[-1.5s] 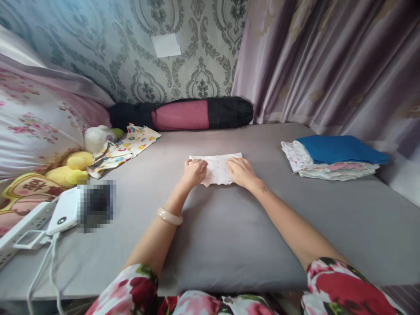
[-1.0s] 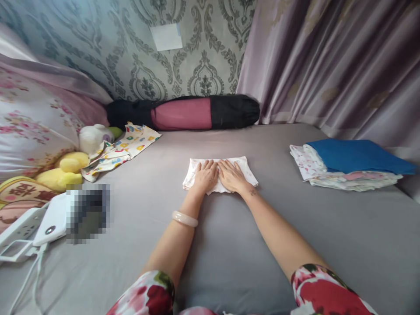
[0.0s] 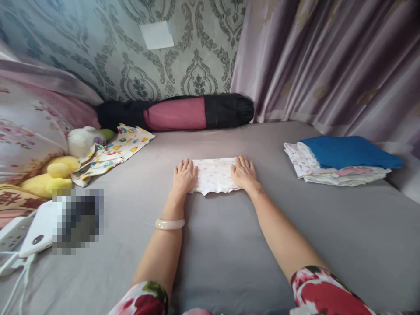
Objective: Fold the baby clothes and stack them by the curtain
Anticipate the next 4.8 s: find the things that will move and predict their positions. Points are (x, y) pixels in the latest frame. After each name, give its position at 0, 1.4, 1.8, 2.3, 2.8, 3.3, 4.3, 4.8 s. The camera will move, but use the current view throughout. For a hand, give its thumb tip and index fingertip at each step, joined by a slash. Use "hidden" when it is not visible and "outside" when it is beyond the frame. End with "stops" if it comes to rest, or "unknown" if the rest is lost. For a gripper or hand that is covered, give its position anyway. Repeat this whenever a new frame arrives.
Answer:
left hand: (196, 168)/(193, 162) (204, 168)/(199, 161) (204, 169)/(199, 162) (214, 171)/(209, 163) (214, 172)/(210, 163) (207, 174)/(209, 168) (175, 163)/(173, 159) (172, 163)/(170, 159)
right hand: (233, 166)/(237, 158) (223, 168)/(226, 160) (223, 169)/(226, 160) (218, 172)/(220, 162) (218, 172)/(219, 162) (212, 176)/(212, 165) (204, 170)/(208, 161) (194, 171)/(199, 161)

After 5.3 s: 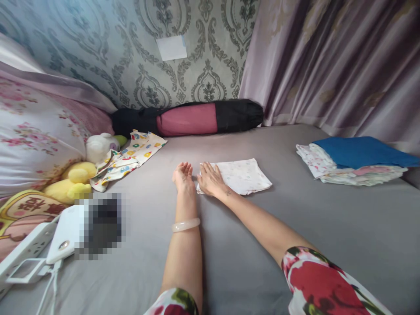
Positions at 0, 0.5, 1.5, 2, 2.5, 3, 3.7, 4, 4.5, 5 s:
left hand: (185, 167)/(182, 164) (186, 168)/(184, 164) (189, 167)/(186, 164) (193, 165)/(192, 163) (210, 165)/(212, 162) (218, 172)/(221, 167) (221, 173)/(224, 169) (219, 174)/(222, 170) (219, 174)/(219, 172) (201, 172)/(200, 175)
right hand: (199, 175)/(201, 165) (197, 174)/(198, 166) (211, 174)/(213, 165) (218, 173)/(224, 164) (227, 171)/(231, 163) (230, 172)/(231, 164) (238, 171)/(240, 164) (244, 168)/(247, 161) (245, 170)/(247, 162) (260, 166)/(259, 173)

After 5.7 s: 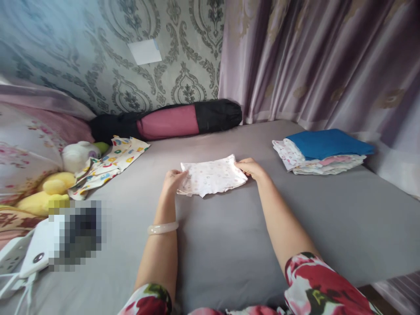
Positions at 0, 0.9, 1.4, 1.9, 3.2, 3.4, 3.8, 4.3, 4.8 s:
white baby garment with tiny pink print: (211, 177) (240, 167) (312, 146) (346, 135) (331, 141) stops
left hand: (190, 173)/(185, 176) (216, 156)/(212, 159) (277, 138)/(273, 141) (308, 129)/(305, 132) (300, 148)/(297, 141) (303, 151)/(302, 145) (303, 154)/(301, 147) (255, 163)/(252, 157) (187, 177)/(183, 172)
right hand: (235, 164)/(237, 170) (258, 157)/(257, 158) (327, 135)/(327, 135) (362, 121)/(364, 123) (352, 132)/(350, 131) (339, 133)/(332, 135) (337, 134)/(332, 136) (309, 136)/(312, 134) (309, 139)/(312, 136)

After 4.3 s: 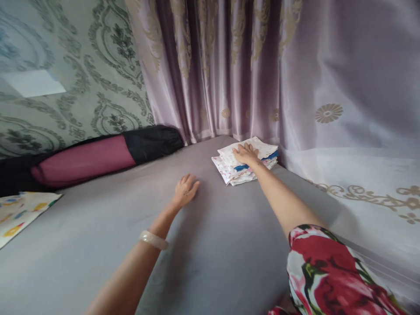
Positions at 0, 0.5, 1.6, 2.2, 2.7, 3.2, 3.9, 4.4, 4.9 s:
baby shirt with colorful letter print: (18, 213) (18, 213) (18, 213) (18, 213) (8, 215) outside (113, 175) (149, 199) (156, 206)
left hand: (196, 183)/(195, 177) (117, 224)/(115, 217) (103, 225)/(111, 222) outside unknown
right hand: (234, 148)/(238, 145) (235, 151)/(238, 147) (160, 205)/(165, 196) (159, 207)/(162, 197) (158, 207)/(163, 197) (159, 207)/(163, 197) (156, 205)/(155, 192) (158, 184)/(156, 184) (164, 185)/(162, 185)

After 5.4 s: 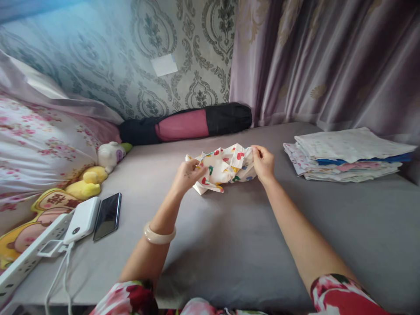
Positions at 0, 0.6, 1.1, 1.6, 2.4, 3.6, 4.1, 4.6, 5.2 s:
baby shirt with colorful letter print: (221, 168) (214, 172) (204, 148) (205, 131) (210, 126) (207, 131) (215, 127) (210, 136) (213, 185)
left hand: (208, 169)/(203, 171) (181, 166)/(181, 164) (169, 142)/(166, 138) (141, 81)/(142, 85) (167, 72)/(167, 79) (162, 68)/(161, 77) (155, 67)/(156, 70) (99, 61)/(101, 68) (170, 130)/(173, 132)
right hand: (254, 147)/(250, 148) (247, 155)/(245, 158) (245, 129)/(244, 129) (253, 52)/(254, 62) unknown

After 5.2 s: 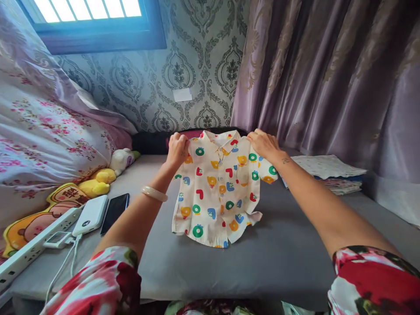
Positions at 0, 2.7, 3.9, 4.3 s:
baby shirt with colorful letter print: (217, 189) (220, 200) (220, 194) (219, 191)
left hand: (188, 141)/(189, 144) (189, 164)/(184, 169) (181, 179)/(176, 183) (187, 198)/(179, 205)
right hand: (247, 138)/(247, 141) (253, 167)/(253, 169) (261, 178)/(263, 186) (254, 198)/(265, 209)

